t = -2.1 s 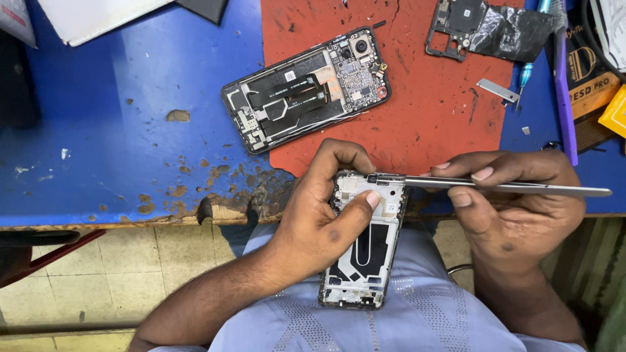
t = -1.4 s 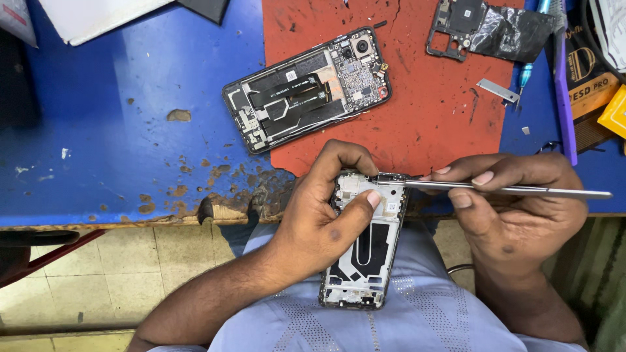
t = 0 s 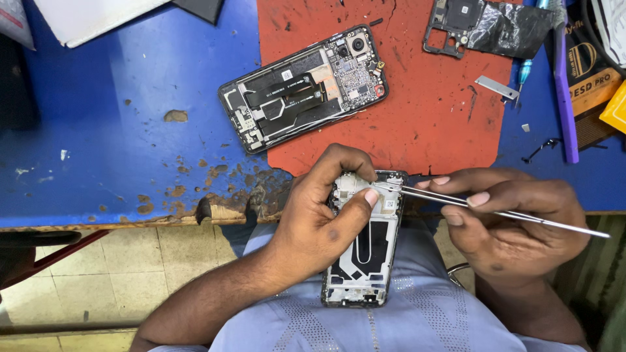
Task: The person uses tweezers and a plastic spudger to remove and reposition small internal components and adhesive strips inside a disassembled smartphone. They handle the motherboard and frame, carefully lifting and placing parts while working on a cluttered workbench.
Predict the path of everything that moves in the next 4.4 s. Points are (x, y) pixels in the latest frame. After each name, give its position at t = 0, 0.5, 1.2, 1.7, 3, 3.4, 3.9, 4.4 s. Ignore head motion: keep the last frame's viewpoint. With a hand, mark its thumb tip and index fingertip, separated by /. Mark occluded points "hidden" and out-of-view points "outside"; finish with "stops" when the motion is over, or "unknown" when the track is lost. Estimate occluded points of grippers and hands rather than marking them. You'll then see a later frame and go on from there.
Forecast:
silver phone mid-frame: (363, 240) (366, 238) (373, 232) (374, 230) (182, 102) (181, 91) (180, 74) (180, 74)
metal tweezers: (494, 209) (485, 207) (485, 205) (484, 205) (511, 133) (504, 132) (506, 128) (510, 126)
left hand: (370, 195)/(367, 181) (369, 195)/(365, 176) (370, 193)/(367, 172) (372, 190)/(367, 171) (178, 48)/outside (273, 63)/(278, 8) (360, 120)/(385, 68) (357, 135)/(392, 89)
right hand: (454, 204)/(486, 191) (445, 200)/(481, 185) (445, 196)/(483, 183) (443, 194)/(473, 184) (496, 118)/(523, 127) (487, 117)/(518, 121) (484, 112)/(520, 114) (489, 112)/(519, 117)

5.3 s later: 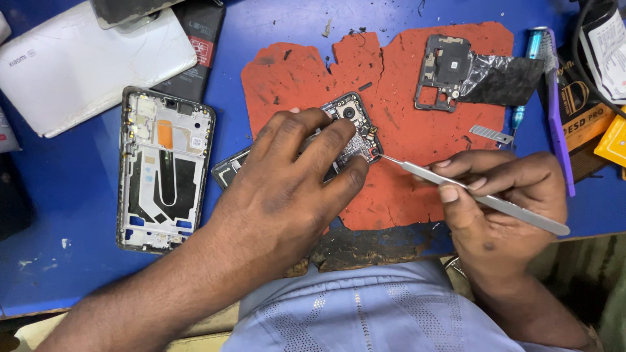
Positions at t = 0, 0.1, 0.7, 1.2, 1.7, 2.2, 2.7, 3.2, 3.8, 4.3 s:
metal tweezers: (475, 194) (474, 194) (431, 167) (395, 144) (421, 176) (404, 177) (402, 182) (455, 175) (410, 201) (399, 214)
left hand: (328, 200)/(357, 157) (327, 198)/(356, 156) (321, 203)/(347, 163) (324, 195)/(341, 164) (325, 206)/(341, 168) (324, 204)/(348, 164) (330, 199)/(354, 163) (331, 203)/(357, 160) (326, 223)/(356, 168) (326, 211)/(353, 165)
right hand: (450, 181)/(489, 184) (447, 181)/(486, 183) (518, 146)/(510, 138) (387, 142)/(373, 128) (389, 165)/(386, 145) (393, 164)/(380, 143) (393, 166)/(377, 147) (405, 152)/(400, 138) (396, 177)/(384, 149) (391, 180)/(382, 156)

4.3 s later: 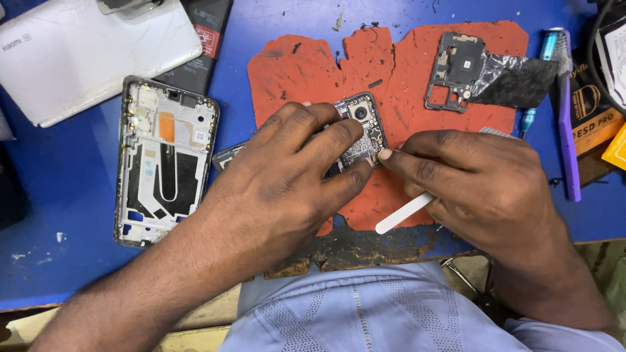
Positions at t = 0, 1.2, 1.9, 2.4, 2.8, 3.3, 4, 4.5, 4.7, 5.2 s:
metal tweezers: (407, 211) (426, 208) (407, 214) (511, 145) (483, 220) (405, 262) (403, 248) (375, 261) (368, 257) (364, 252)
opened phone with motherboard: (300, 154) (300, 154) (300, 154) (311, 164) (341, 210) (345, 214) (352, 208) (353, 195) stops
left hand: (332, 207)/(362, 160) (324, 216)/(364, 158) (341, 194)/(351, 144) (308, 221)/(325, 129) (345, 257)/(321, 183) (350, 299)/(333, 245) (299, 248)/(306, 229) (302, 237)/(313, 205) (304, 237)/(316, 209) (307, 238)/(320, 209)
right hand: (399, 176)/(391, 151) (412, 181)/(405, 145) (395, 190)/(389, 160) (504, 123)/(493, 102) (458, 190)/(459, 171) (377, 234)/(392, 211) (374, 242)/(389, 192) (360, 232)/(344, 214) (358, 224)/(336, 207) (364, 226)/(337, 205)

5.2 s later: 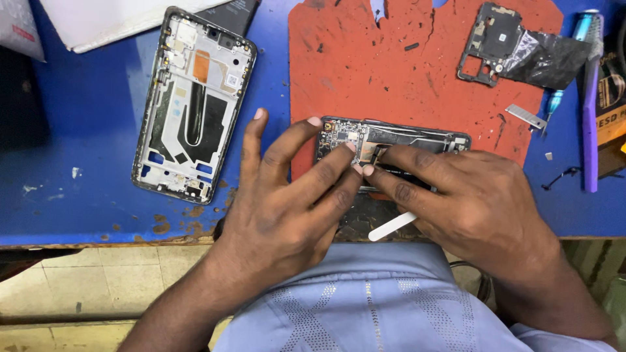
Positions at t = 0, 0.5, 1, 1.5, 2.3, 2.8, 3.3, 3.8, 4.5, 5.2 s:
metal tweezers: (395, 225) (408, 217) (392, 212) (396, 214) (399, 217) (396, 213) (396, 219) (404, 220) (410, 221) (419, 231)
left hand: (334, 206)/(353, 176) (338, 204)/(351, 173) (337, 198)/(358, 159) (340, 198)/(353, 164) (343, 200)/(356, 165) (341, 201)/(356, 164) (347, 199)/(358, 155) (345, 195)/(360, 153) (345, 194)/(359, 151) (355, 209)/(379, 167)
right hand: (397, 199)/(373, 173) (399, 182)/(386, 159) (395, 180)/(373, 154) (399, 179)/(376, 158) (394, 180)/(381, 160) (389, 180)/(376, 154) (383, 188)/(376, 160) (383, 192)/(385, 158) (392, 182)/(386, 156) (415, 184)/(404, 163)

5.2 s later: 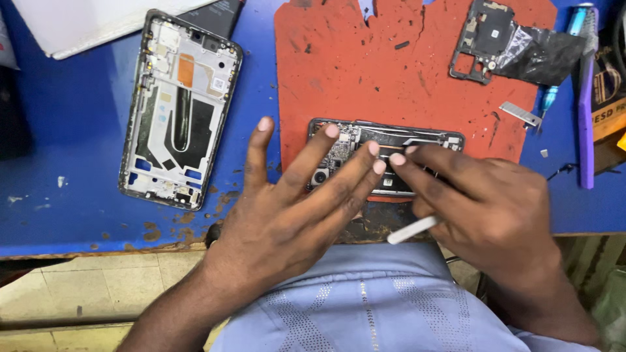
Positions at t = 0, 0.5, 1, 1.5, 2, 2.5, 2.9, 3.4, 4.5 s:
metal tweezers: (414, 229) (444, 237) (500, 221) (432, 231) (472, 227) (442, 173) (521, 188) (448, 281) (484, 256)
left hand: (350, 206)/(373, 164) (352, 208)/(371, 164) (375, 210)/(395, 165) (377, 212)/(398, 162) (380, 213)/(397, 168) (382, 212)/(394, 173) (382, 214)/(398, 174) (392, 239)/(412, 225) (403, 239)/(400, 226)
right hand: (410, 180)/(398, 160) (437, 183)/(429, 163) (498, 157)/(489, 140) (416, 196)/(413, 163) (449, 165)/(450, 151) (442, 132)/(454, 130) (496, 133)/(512, 136) (426, 217)/(444, 217) (417, 224)/(425, 184)

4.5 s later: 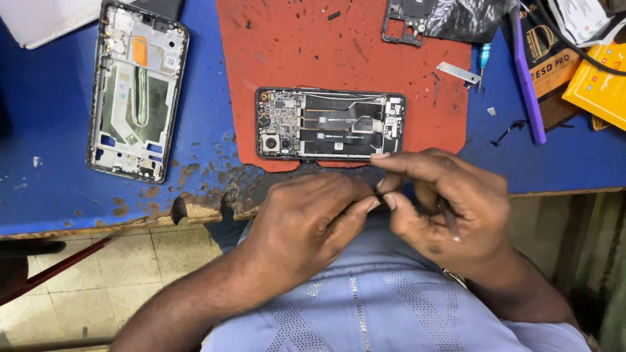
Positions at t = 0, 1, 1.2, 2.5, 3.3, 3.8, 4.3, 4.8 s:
metal tweezers: (449, 217) (513, 179) (490, 193) (465, 214) (488, 159) (474, 201) (457, 207) (537, 117)
opened phone with motherboard: (331, 124) (331, 124) (331, 124) (331, 124) (331, 124) (331, 124) (331, 124) (356, 129)
thin black adhesive strip: (380, 198) (351, 200) (370, 208) (364, 208) (390, 197) (377, 206) (373, 195) hidden
left hand: (371, 208)/(367, 195) (345, 201)/(338, 201) (358, 214)/(361, 206) (331, 217)/(334, 211) (370, 221)/(382, 179) (363, 221)/(352, 209) (357, 216)/(354, 191) (320, 170)/(325, 95)
right hand: (386, 194)/(386, 151) (475, 149)/(501, 135) (429, 175)/(415, 159) (393, 208)/(402, 200) (426, 188)/(413, 187) (392, 205)/(399, 192) (387, 196)/(391, 183) (530, 106)/(535, 90)

